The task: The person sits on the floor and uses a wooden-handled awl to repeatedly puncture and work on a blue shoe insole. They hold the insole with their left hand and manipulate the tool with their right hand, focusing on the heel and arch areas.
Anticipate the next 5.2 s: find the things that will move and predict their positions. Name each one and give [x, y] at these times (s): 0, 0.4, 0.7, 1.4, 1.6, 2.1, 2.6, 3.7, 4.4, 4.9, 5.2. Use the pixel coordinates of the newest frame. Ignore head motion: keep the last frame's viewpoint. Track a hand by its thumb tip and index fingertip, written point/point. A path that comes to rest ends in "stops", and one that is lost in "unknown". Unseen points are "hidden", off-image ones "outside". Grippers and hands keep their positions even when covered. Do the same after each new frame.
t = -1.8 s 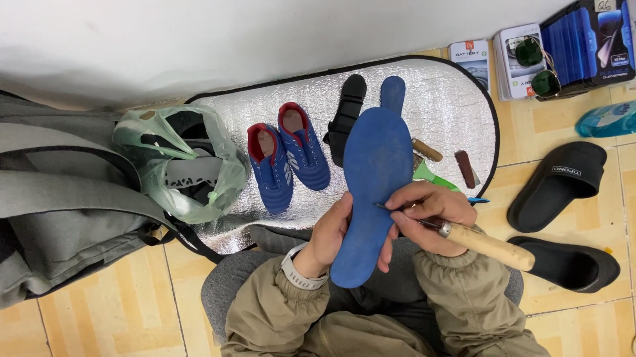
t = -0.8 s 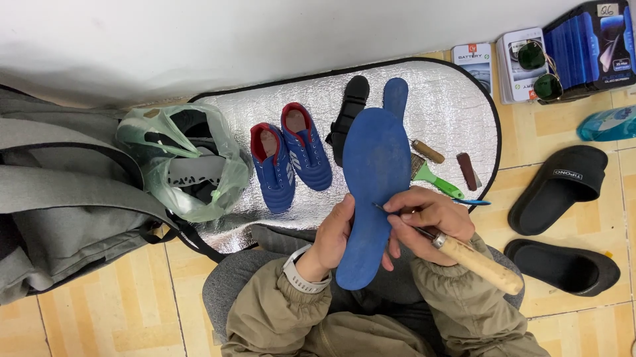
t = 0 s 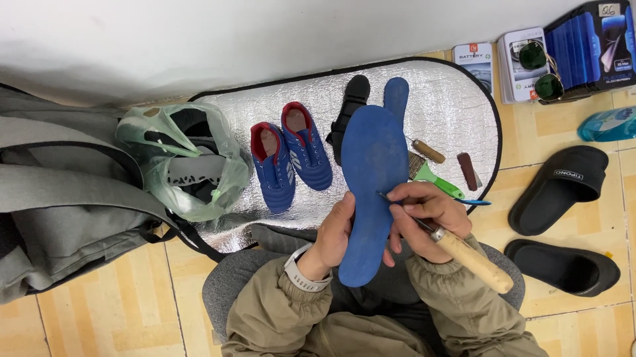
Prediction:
wooden-handled awl: [444, 239] [442, 241] [446, 241] [457, 228] [465, 233] [461, 228] [461, 233] [460, 233] [458, 234] [463, 231] [464, 229]
left hand: [346, 186]/[394, 220] [347, 188]/[392, 221] [351, 190]/[397, 218] [345, 189]/[397, 212] [350, 201]/[395, 212] [349, 201]/[386, 222] [352, 214]/[385, 214] [351, 204]/[386, 217] [351, 213]/[376, 210] [350, 203]/[388, 216] [352, 206]/[388, 209]
right hand: [397, 210]/[396, 209] [392, 217]/[397, 216] [395, 217]/[401, 214] [411, 207]/[423, 207] [416, 211]/[422, 214] [409, 212]/[412, 210] [410, 213]/[413, 212] [411, 215]/[411, 214] [413, 213]/[411, 212] [410, 217]/[410, 215] [415, 209]/[412, 211]

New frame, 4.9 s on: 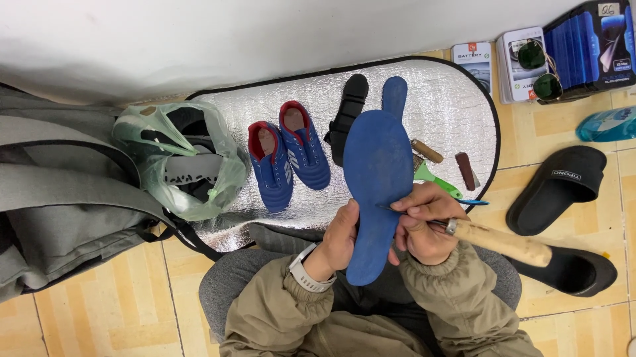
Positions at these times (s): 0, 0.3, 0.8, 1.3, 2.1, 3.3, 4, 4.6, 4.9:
blue shoe insole: [378, 195] [378, 195] [378, 195] [378, 194] [379, 195] [378, 205] [365, 213] [366, 229] [366, 230]
wooden-handled awl: [461, 230] [463, 228] [453, 229] [450, 223] [453, 220] [499, 222] [495, 221] [491, 227] [491, 228]
left hand: [349, 202]/[386, 215] [350, 205]/[387, 208] [352, 207]/[388, 210] [349, 199]/[386, 207] [352, 201]/[393, 211] [349, 198]/[400, 231] [382, 232]/[393, 213] [316, 208]/[405, 217] [317, 211]/[402, 221]
right hand: [409, 215]/[409, 214] [413, 208]/[410, 210] [402, 210]/[405, 210] [400, 209]/[401, 208] [406, 199]/[405, 199] [446, 204]/[453, 202] [438, 216]/[441, 213] [430, 214]/[433, 209] [428, 213]/[429, 206]

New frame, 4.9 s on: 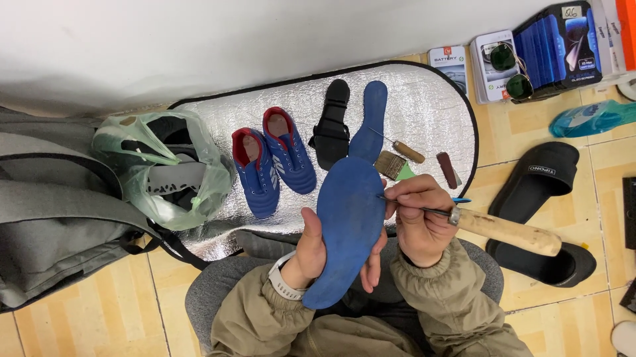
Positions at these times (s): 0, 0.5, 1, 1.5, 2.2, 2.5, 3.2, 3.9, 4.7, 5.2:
wooden-handled awl: [465, 219] [465, 223] [471, 223] [471, 224] [470, 224] [470, 219] [476, 209] [459, 167] [436, 151] [432, 154]
left hand: [300, 210]/[383, 217] [300, 206]/[378, 201] [305, 205]/[382, 212] [307, 205]/[382, 215] [309, 205]/[381, 221] [313, 208]/[384, 214] [313, 206]/[383, 223] [313, 204]/[383, 226] [314, 204]/[380, 224] [316, 203]/[379, 234]
right hand: [406, 207]/[407, 201] [403, 211]/[403, 214] [407, 216]/[405, 214] [407, 218]/[401, 217] [403, 219]/[401, 222] [407, 219]/[405, 223] [413, 211]/[411, 213] [405, 198]/[402, 197] [396, 193]/[393, 197] [395, 198]/[391, 201]

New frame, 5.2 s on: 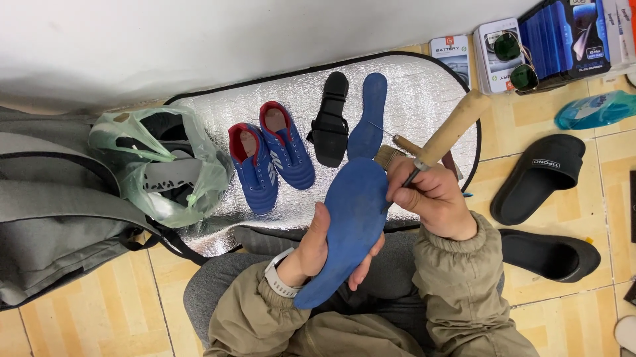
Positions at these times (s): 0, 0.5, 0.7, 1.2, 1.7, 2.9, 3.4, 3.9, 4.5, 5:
blue shoe insole: [352, 228] [350, 225] [347, 221] [342, 218] [345, 220] [338, 214] [338, 212] stops
wooden-handled awl: [432, 150] [431, 149] [436, 140] [417, 158] [427, 145] [409, 165] [411, 161] [416, 153] [411, 158] [420, 160]
left hand: [313, 201]/[378, 232] [309, 202]/[379, 213] [305, 201]/[376, 211] [299, 198]/[371, 197] [307, 198]/[375, 200] [298, 193]/[366, 194] [298, 192]/[367, 193] [297, 192]/[367, 192] [297, 188]/[366, 189] [296, 182]/[366, 182]
right hand: [394, 195]/[389, 199] [392, 188]/[386, 197] [395, 176]/[390, 186] [376, 194]/[374, 202] [389, 177]/[385, 188] [371, 198]/[367, 208] [375, 193]/[370, 204] [378, 179]/[373, 189] [373, 185]/[366, 193] [375, 185]/[365, 187]

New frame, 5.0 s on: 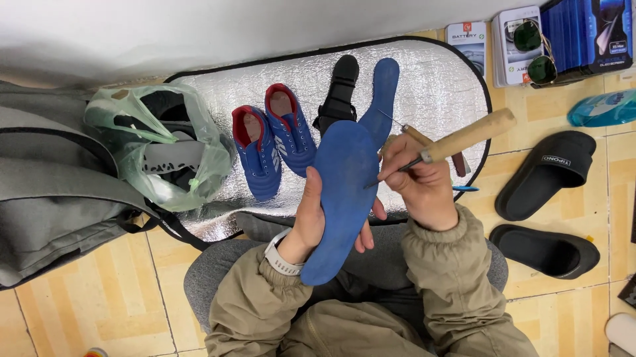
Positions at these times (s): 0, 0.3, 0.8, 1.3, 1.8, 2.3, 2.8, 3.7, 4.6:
wooden-handled awl: [437, 151] [433, 146] [417, 155] [431, 141] [431, 149] [418, 162] stops
left hand: [305, 169]/[377, 172] [307, 154]/[388, 212] [304, 165]/[372, 170] [303, 154]/[387, 208] [312, 168]/[384, 172] [305, 167]/[375, 167] [304, 157]/[386, 204] [303, 156]/[384, 194] [304, 155]/[388, 193]
right hand: [389, 175]/[376, 177] [388, 179]/[379, 181] [374, 195]/[366, 195] [389, 175]/[379, 175] [388, 179]/[379, 179] [378, 196]/[371, 196] [380, 195]/[370, 193] [377, 189]/[368, 189] [378, 188]/[369, 187]

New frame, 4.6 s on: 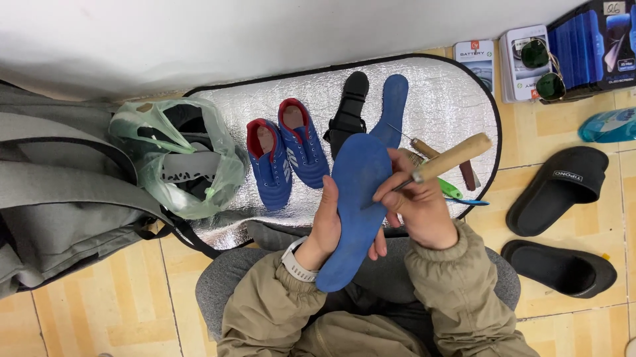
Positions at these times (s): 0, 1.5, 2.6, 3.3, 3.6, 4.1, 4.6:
blue shoe insole: [360, 208] [363, 212] [374, 215] [368, 217] [374, 211] [357, 202] [376, 196]
wooden-handled awl: [426, 172] [438, 171] [454, 172] [493, 199] [464, 223] [428, 231] [434, 244]
left hand: [315, 167]/[395, 204] [323, 181]/[390, 179] [330, 189]/[403, 195] [327, 183]/[411, 215] [348, 209]/[378, 195] [334, 190]/[355, 186] [358, 192]/[370, 178]
right hand: [385, 199]/[377, 198] [385, 187]/[379, 190] [399, 175]/[391, 176] [421, 186]/[432, 181] [397, 199]/[415, 201] [377, 197]/[387, 204] [378, 212]/[389, 211]

